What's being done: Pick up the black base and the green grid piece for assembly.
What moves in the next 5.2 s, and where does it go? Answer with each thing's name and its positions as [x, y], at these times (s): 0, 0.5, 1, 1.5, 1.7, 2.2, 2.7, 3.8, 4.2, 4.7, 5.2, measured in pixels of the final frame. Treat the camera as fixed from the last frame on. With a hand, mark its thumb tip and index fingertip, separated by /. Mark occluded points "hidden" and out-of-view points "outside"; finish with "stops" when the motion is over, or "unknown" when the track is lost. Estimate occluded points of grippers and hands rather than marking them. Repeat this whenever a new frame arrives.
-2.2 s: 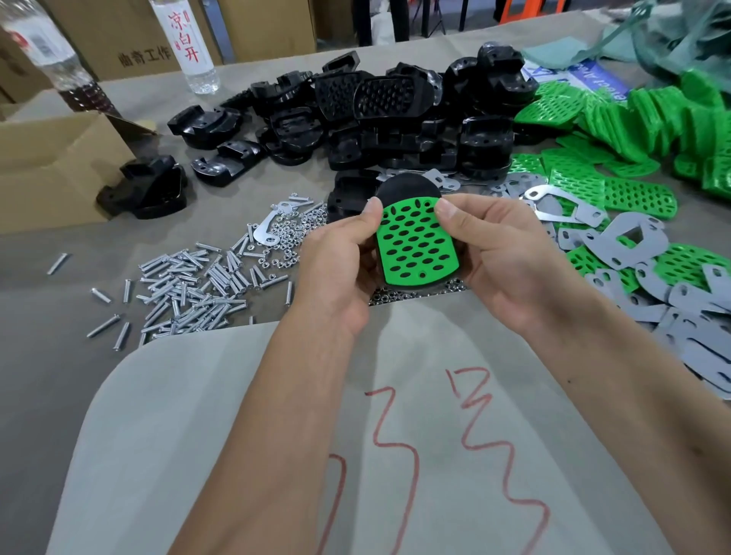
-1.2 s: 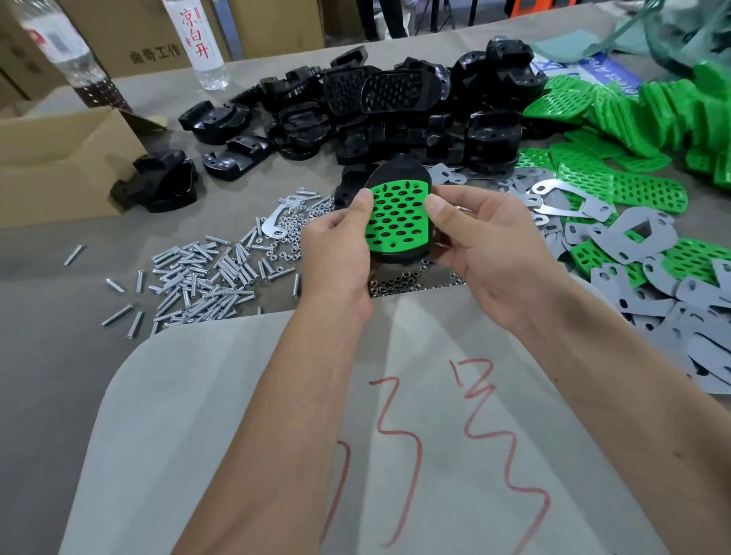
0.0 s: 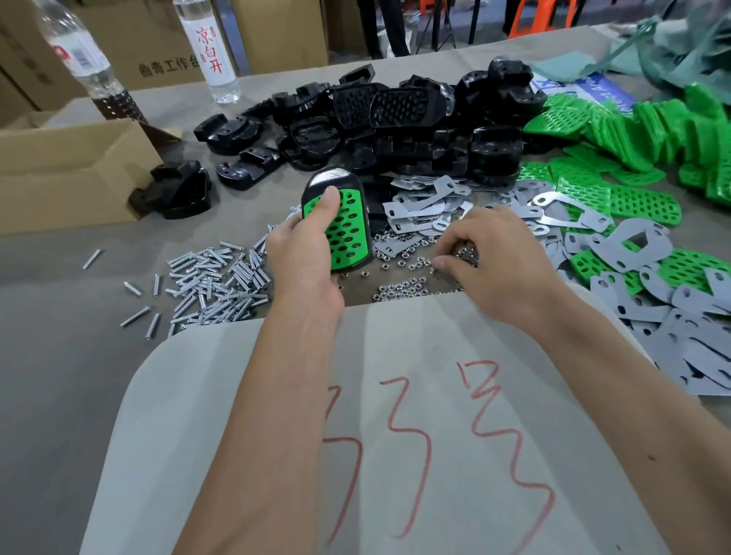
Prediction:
black plastic base: [332, 189] [190, 202] [157, 230] [258, 184] [351, 189] [391, 209] [401, 210] [516, 138] [460, 176] [460, 178] [454, 182]
green grid piece: [340, 229] [221, 232] [172, 248] [284, 223] [358, 230] [391, 246] [398, 247] [492, 183] [453, 222] [452, 225] [447, 228]
silver screw: hidden hidden hidden [389, 222] [420, 219] [443, 211] [427, 224] hidden hidden hidden hidden
left hand: [343, 193]/[339, 209] [204, 202]/[198, 231] [160, 231]/[148, 255] [267, 189]/[258, 209] [354, 207]/[347, 210] [388, 231]/[386, 230] [376, 225]/[393, 231] [411, 263]/[415, 253] [408, 259]/[408, 242] [365, 247]/[378, 234] [374, 257]/[372, 249]
right hand: [432, 260]/[438, 262] [316, 268]/[325, 261] [303, 258]/[295, 258] [385, 210]/[376, 216] [426, 220]/[412, 219] [438, 213]/[430, 199] [428, 223]/[430, 224] [526, 156]/[513, 173] [471, 178]/[472, 198] [472, 180]/[472, 200] [474, 186]/[466, 203]

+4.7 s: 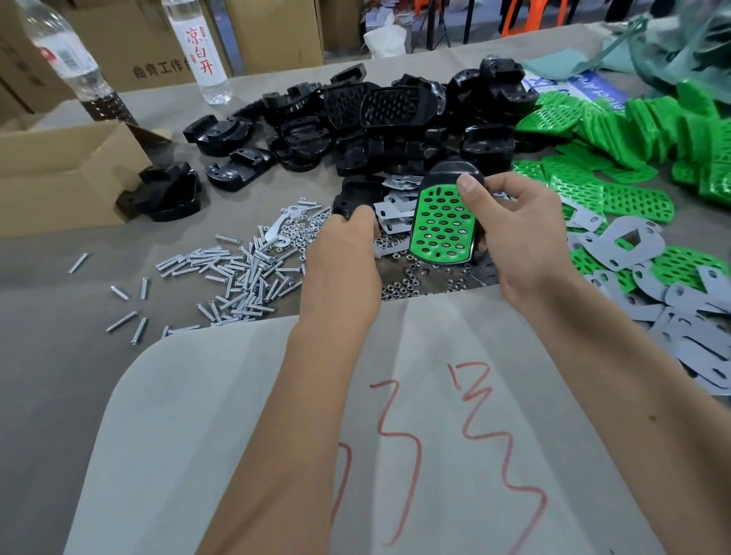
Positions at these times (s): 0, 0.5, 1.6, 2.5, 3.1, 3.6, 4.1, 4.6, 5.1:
black plastic base: [450, 177] [444, 182] [413, 205] [424, 197] [481, 169] [495, 167] [480, 170] [455, 182] [453, 175]
green grid piece: [443, 224] [438, 228] [410, 253] [421, 244] [465, 209] [473, 206] [462, 212] [436, 223] [434, 215]
silver screw: hidden hidden [397, 216] [402, 206] [459, 169] [471, 167] [455, 174] [428, 186] [426, 177]
silver screw: hidden hidden hidden hidden hidden hidden hidden [387, 219] [416, 240]
left hand: [356, 248]/[369, 235] [366, 257]/[363, 250] [387, 217]/[383, 199] [391, 210]/[400, 190] [426, 185]/[419, 168] [443, 242]/[437, 214] [358, 217]/[388, 186] [399, 222]/[393, 208] [416, 241]/[411, 241]
right hand: [462, 179]/[463, 199] [465, 185]/[457, 203] [427, 210]/[428, 237] [435, 201]/[432, 227] [496, 169]/[486, 206] [509, 168]/[499, 209] [496, 171]/[490, 211] [465, 189]/[458, 211] [464, 183]/[457, 199]

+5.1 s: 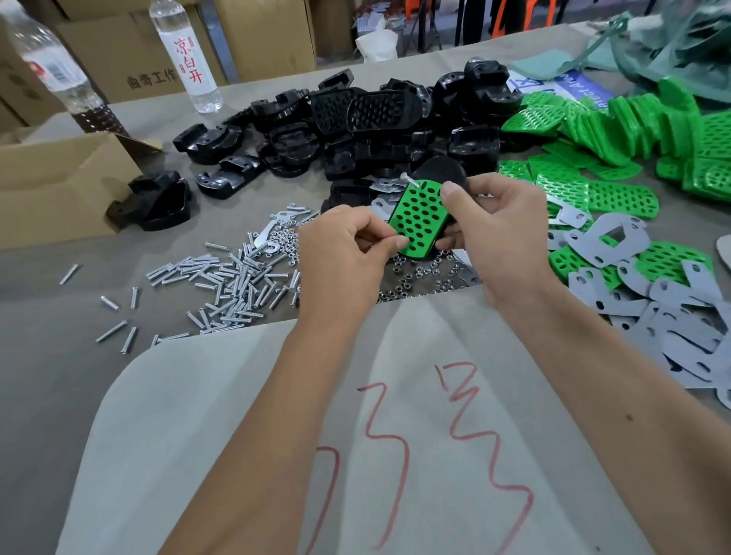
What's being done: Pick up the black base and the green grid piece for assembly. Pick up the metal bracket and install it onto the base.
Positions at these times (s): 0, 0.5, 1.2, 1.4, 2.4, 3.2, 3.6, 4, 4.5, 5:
black plastic base: [436, 177] [446, 165] [402, 204] [402, 207] [388, 224] [427, 230] [403, 230] [361, 225] [362, 234] [366, 235]
green grid piece: [419, 217] [423, 202] [402, 249] [404, 253] hidden hidden hidden hidden hidden hidden
silver screw: hidden hidden hidden hidden [381, 201] [401, 209] [380, 205] [338, 203] [338, 210] [342, 208]
silver screw: [410, 180] [426, 160] [382, 213] [381, 220] hidden [440, 199] [416, 200] [375, 196] [374, 205] [377, 205]
silver screw: [402, 243] [408, 231] [403, 279] [405, 284] [408, 263] [430, 265] [410, 260] [374, 254] [372, 258] [372, 260]
curved metal bracket: hidden hidden hidden hidden hidden hidden hidden hidden [461, 175] [379, 211]
left hand: [402, 243]/[397, 243] [395, 208]/[390, 213] [379, 203]/[384, 229] [382, 208]/[383, 231] [402, 258]/[409, 220] [435, 249]/[446, 212] [390, 232]/[411, 210] [356, 231]/[360, 209] [354, 243]/[361, 222] [361, 242]/[365, 215]
right hand: [447, 185]/[442, 200] [459, 179]/[448, 193] [418, 209]/[410, 234] [415, 212]/[408, 235] [426, 191]/[404, 204] [549, 198]/[603, 146] [506, 232]/[465, 175] [487, 215]/[492, 154] [457, 176]/[480, 152] [401, 216]/[378, 206]

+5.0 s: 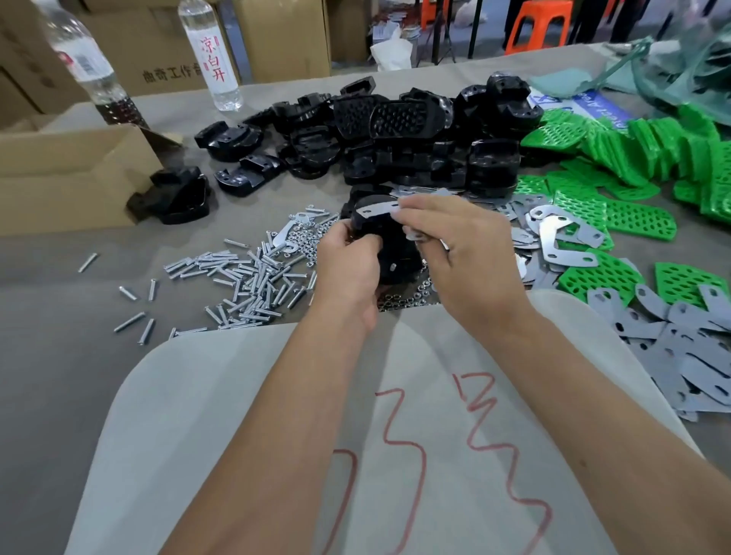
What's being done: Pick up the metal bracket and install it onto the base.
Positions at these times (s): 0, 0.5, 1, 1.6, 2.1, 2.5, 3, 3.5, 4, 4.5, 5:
black plastic base: [386, 240] [365, 227] [390, 233] [391, 233] [382, 233] [389, 231] [393, 231] [403, 231] [400, 237] [404, 231] [409, 228]
silver screw: [364, 212] [368, 211] [372, 209] [381, 215] [378, 212] [376, 210] [386, 208] [394, 204] [394, 210] [397, 202] [396, 211]
silver screw: [398, 211] [402, 210] [406, 210] [413, 217] [405, 209] [410, 210] [417, 212] [425, 208] [423, 217] [427, 209] [434, 215]
silver screw: [390, 265] [390, 268] [391, 271] [394, 277] [396, 275] [398, 274] [400, 272] [405, 269] [406, 269] [407, 264] [401, 275]
curved metal bracket: [402, 217] [389, 221] [435, 200] [432, 210] [406, 239] [406, 234] [414, 234] [420, 233] [419, 237] [422, 230] [424, 237]
left hand: [380, 247]/[386, 220] [370, 241]/[361, 222] [387, 231]/[380, 218] [391, 234]/[385, 217] [379, 229]/[369, 215] [388, 228]/[382, 218] [404, 247]/[388, 223] [404, 250]/[399, 220] [398, 245]/[409, 217] [400, 240]/[410, 215] [403, 218]/[405, 213]
right hand: [424, 223]/[401, 212] [390, 255]/[381, 221] [442, 213]/[452, 184] [433, 221]/[430, 218] [407, 230]/[403, 232] [405, 231]/[411, 240] [411, 228]/[418, 243] [417, 223]/[426, 238] [416, 224]/[424, 248] [419, 219]/[441, 243] [423, 235]/[417, 212]

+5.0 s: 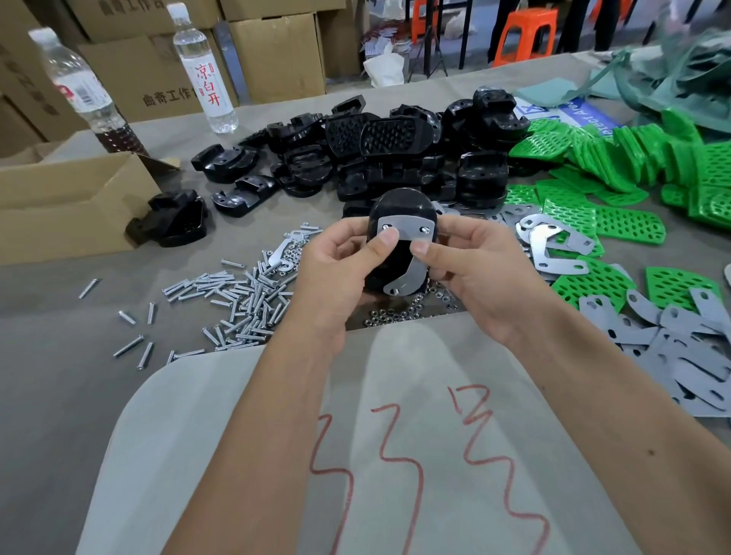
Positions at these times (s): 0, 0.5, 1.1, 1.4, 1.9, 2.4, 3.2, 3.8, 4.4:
black plastic base: [400, 244] [401, 248] [390, 240] [384, 236] [382, 235] [390, 234] [549, 190] [528, 192] [456, 213]
silver screw: [386, 228] [387, 228] [377, 226] [367, 222] [365, 220] [375, 212] hidden hidden hidden
silver screw: [424, 230] [425, 233] [413, 226] [406, 223] [403, 219] [410, 211] [588, 174] [561, 171] [476, 185]
silver screw: [394, 291] [395, 297] [389, 291] [382, 287] [385, 286] [391, 280] [527, 201] [503, 207] [447, 241]
curved metal bracket: [415, 252] [416, 255] [408, 249] [403, 246] [402, 244] [408, 237] [565, 185] [543, 187] [473, 208]
curved metal bracket: hidden hidden hidden hidden hidden hidden hidden [423, 268] [378, 247]
left hand: [393, 235]/[395, 230] [397, 246]/[395, 235] [388, 237]/[385, 229] [379, 234]/[379, 224] [377, 232]/[376, 224] [374, 230]/[380, 234] [468, 249]/[461, 234] [415, 242]/[408, 230] [344, 226]/[353, 234]
right hand: [413, 250]/[407, 227] [413, 252]/[411, 246] [401, 263]/[391, 223] [399, 268]/[392, 232] [396, 265]/[388, 227] [402, 256]/[398, 232] [541, 205]/[561, 206] [520, 204]/[530, 202] [462, 223]/[459, 219]

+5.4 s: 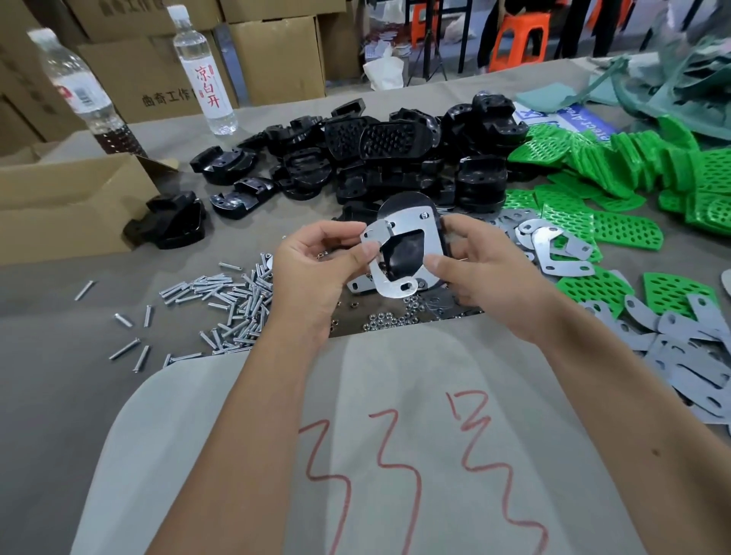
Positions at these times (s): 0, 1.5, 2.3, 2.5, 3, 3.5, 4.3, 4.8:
black plastic base: [409, 240] [397, 243] [393, 253] [395, 250] [394, 247] [413, 258] [425, 257] [419, 256]
silver screw: hidden [372, 232] [371, 242] [373, 240] [371, 239] [388, 244] [404, 249] [402, 242]
silver screw: [424, 215] [411, 218] [404, 227] [408, 225] [406, 224] [425, 234] [445, 247] [442, 243]
silver screw: [405, 286] [407, 290] [412, 298] [414, 297] [417, 294] [424, 307] [426, 308] [415, 307]
curved metal bracket: [429, 240] [420, 246] [416, 253] [419, 250] [417, 250] [433, 259] [446, 266] [440, 264]
curved metal bracket: [378, 263] [380, 261] [382, 271] [384, 268] [381, 268] [395, 277] [404, 278] [398, 275]
left hand: [376, 250]/[365, 229] [380, 251]/[364, 232] [384, 255]/[366, 244] [387, 246]/[365, 241] [382, 249]/[375, 242] [400, 259]/[393, 245] [409, 257]/[400, 234] [414, 252]/[398, 234]
right hand: [420, 254]/[411, 234] [416, 263]/[406, 238] [415, 268]/[397, 244] [416, 265]/[396, 240] [412, 263]/[394, 250] [412, 264]/[393, 244] [420, 273]/[403, 243] [413, 278]/[396, 234]

